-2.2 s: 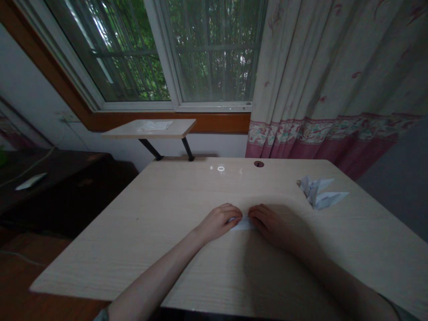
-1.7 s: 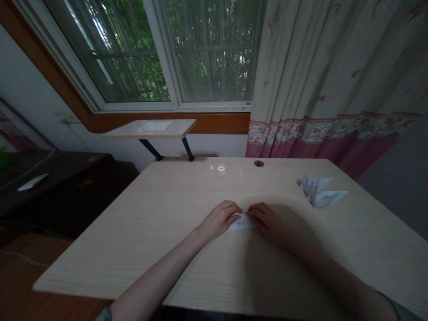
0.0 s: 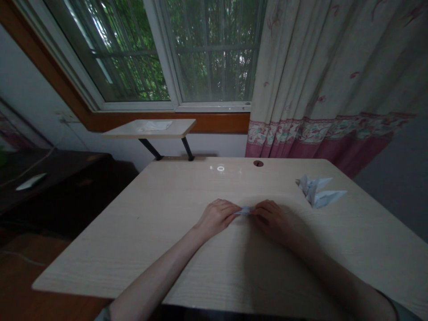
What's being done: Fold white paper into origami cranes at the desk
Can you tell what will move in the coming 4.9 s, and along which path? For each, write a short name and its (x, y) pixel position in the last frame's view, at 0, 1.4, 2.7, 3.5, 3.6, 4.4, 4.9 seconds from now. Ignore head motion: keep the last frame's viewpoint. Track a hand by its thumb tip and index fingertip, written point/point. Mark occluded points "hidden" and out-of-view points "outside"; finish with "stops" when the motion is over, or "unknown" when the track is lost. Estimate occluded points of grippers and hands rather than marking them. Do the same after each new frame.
left hand: (239, 215)/(242, 211) (242, 225)/(241, 216) (241, 225)/(241, 214) (241, 223)/(240, 203) (241, 220)/(241, 203) (240, 219)/(244, 204) (238, 214)/(245, 205)
right hand: (257, 215)/(250, 215) (252, 222)/(247, 223) (254, 214)/(245, 214) (251, 220)/(243, 212) (251, 219)/(243, 210) (253, 216)/(244, 205) (252, 219)/(244, 210)

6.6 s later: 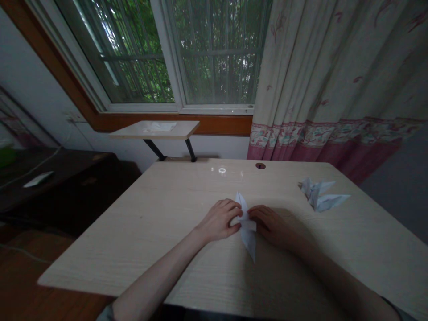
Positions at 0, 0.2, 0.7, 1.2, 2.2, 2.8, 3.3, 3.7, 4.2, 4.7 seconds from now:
white folded origami paper: (247, 226) (247, 227) (248, 229) (247, 228) (250, 229) (253, 222) (255, 205) (249, 198) (243, 207) (250, 225)
left hand: (241, 225)/(242, 218) (242, 219)/(242, 219) (242, 218)/(241, 206) (241, 219)/(245, 211) (244, 220)/(245, 215) (243, 218)/(249, 210) (238, 218)/(247, 206) (236, 214)/(244, 201) (237, 212)/(242, 208) (240, 217)/(242, 211)
right hand: (256, 222)/(248, 219) (255, 220)/(250, 221) (254, 219)/(247, 207) (254, 219)/(245, 206) (255, 215)/(253, 216) (256, 217)/(250, 218) (263, 213)/(257, 207) (264, 214)/(258, 204) (256, 219)/(247, 214) (255, 223)/(246, 221)

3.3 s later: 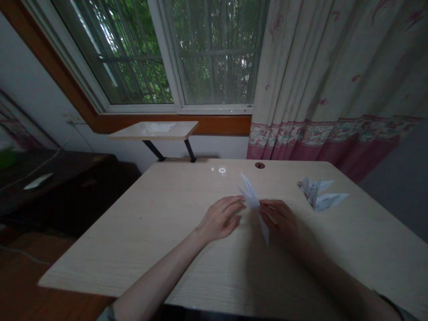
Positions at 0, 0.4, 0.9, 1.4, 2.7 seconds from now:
white folded origami paper: (254, 205) (249, 198) (243, 207) (250, 225) (249, 232)
left hand: (237, 218)/(246, 206) (235, 214)/(243, 201) (237, 212)/(242, 208) (240, 217)/(241, 211) (236, 229)/(244, 223)
right hand: (263, 213)/(256, 207) (264, 213)/(257, 204) (256, 218)/(246, 213) (255, 223)/(245, 220) (258, 227)/(248, 224)

